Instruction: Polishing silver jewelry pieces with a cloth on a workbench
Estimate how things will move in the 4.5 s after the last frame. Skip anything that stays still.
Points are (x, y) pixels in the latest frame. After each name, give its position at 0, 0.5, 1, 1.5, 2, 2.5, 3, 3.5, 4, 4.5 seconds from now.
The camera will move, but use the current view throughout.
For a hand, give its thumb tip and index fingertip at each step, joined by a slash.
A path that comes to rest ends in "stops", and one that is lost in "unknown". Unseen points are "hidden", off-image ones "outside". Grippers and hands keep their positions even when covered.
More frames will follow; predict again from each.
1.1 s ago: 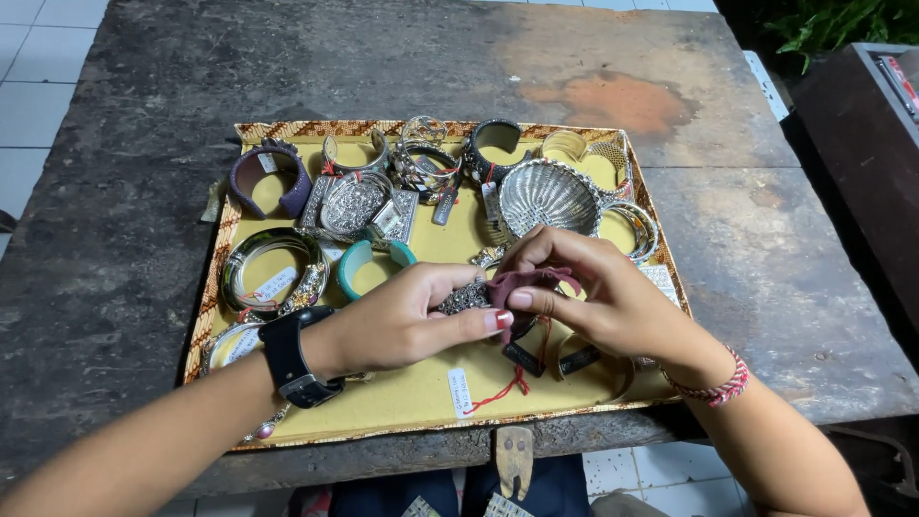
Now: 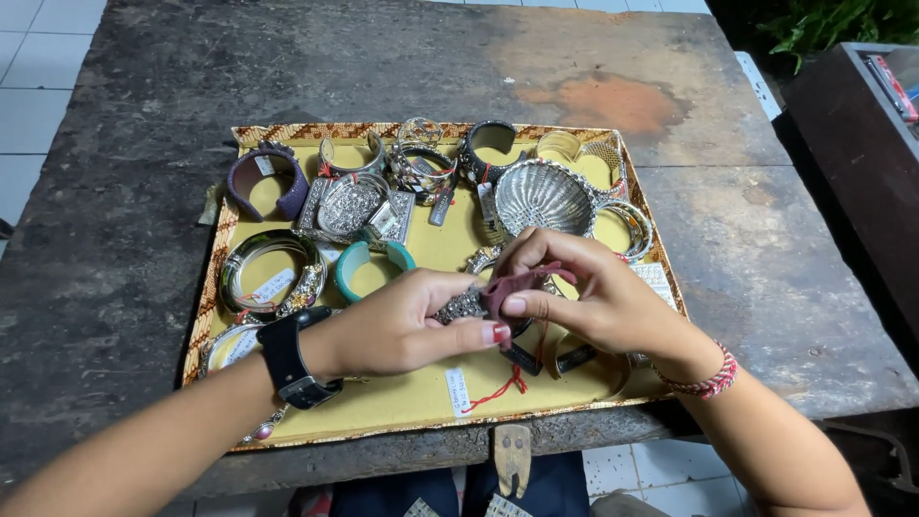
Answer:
ornate silver bracelet: (465, 306) (467, 306) (469, 328) (481, 354) (493, 340) (485, 308) (472, 320) (485, 323) (491, 319) (481, 318)
maroon polishing cloth: (520, 292) (520, 293) (520, 314) (529, 333) (546, 309) (534, 280) (514, 311) (526, 299) (542, 292) (521, 306)
left hand: (501, 334)/(499, 342) (490, 328)/(487, 344) (511, 340)/(475, 368) (504, 372)/(463, 385) (507, 365)/(433, 354) (493, 321)/(466, 328) (479, 326)/(492, 341) (494, 332)/(489, 338) (493, 327)/(499, 328) (498, 328)/(487, 335)
right hand: (506, 309)/(511, 288) (505, 310)/(514, 288) (509, 332)/(513, 308) (512, 365)/(505, 321) (522, 285)/(540, 291) (541, 265)/(534, 252) (504, 314)/(504, 292) (506, 312)/(503, 287) (533, 264)/(518, 260) (507, 314)/(506, 284)

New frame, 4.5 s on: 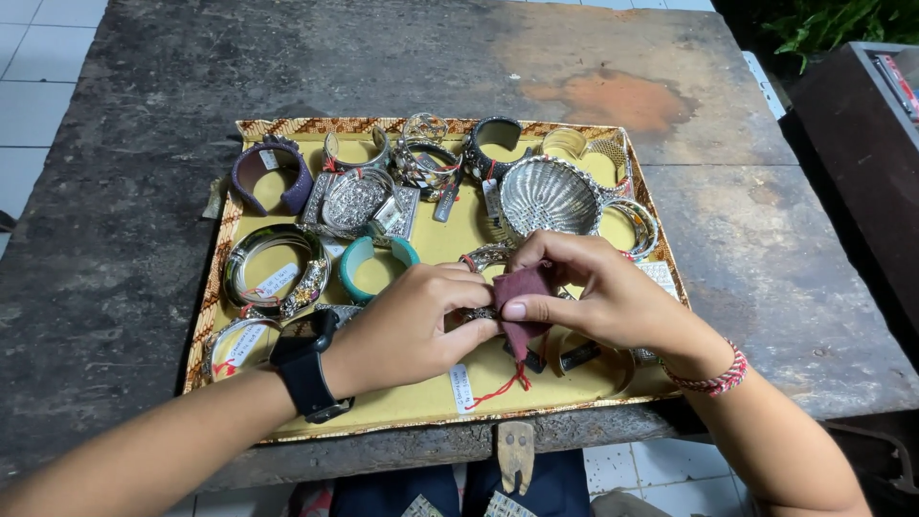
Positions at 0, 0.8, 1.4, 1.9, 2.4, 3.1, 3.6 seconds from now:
ornate silver bracelet: (482, 313) (494, 306) (481, 316) (481, 327) (484, 299) (475, 289) (483, 290)
maroon polishing cloth: (523, 302) (543, 291) (522, 301) (529, 309) (558, 264) (522, 283) (535, 285)
left hand: (499, 323)/(488, 330) (504, 323)/(522, 316) (501, 329)/(484, 335) (498, 337)/(511, 336) (496, 307)/(504, 309) (498, 300)/(522, 295) (502, 313)/(526, 306)
right hand: (508, 309)/(508, 279) (525, 284)/(528, 269) (505, 313)/(512, 290) (499, 325)/(516, 308) (543, 247)/(528, 254) (508, 289)/(516, 266) (506, 301)/(524, 283)

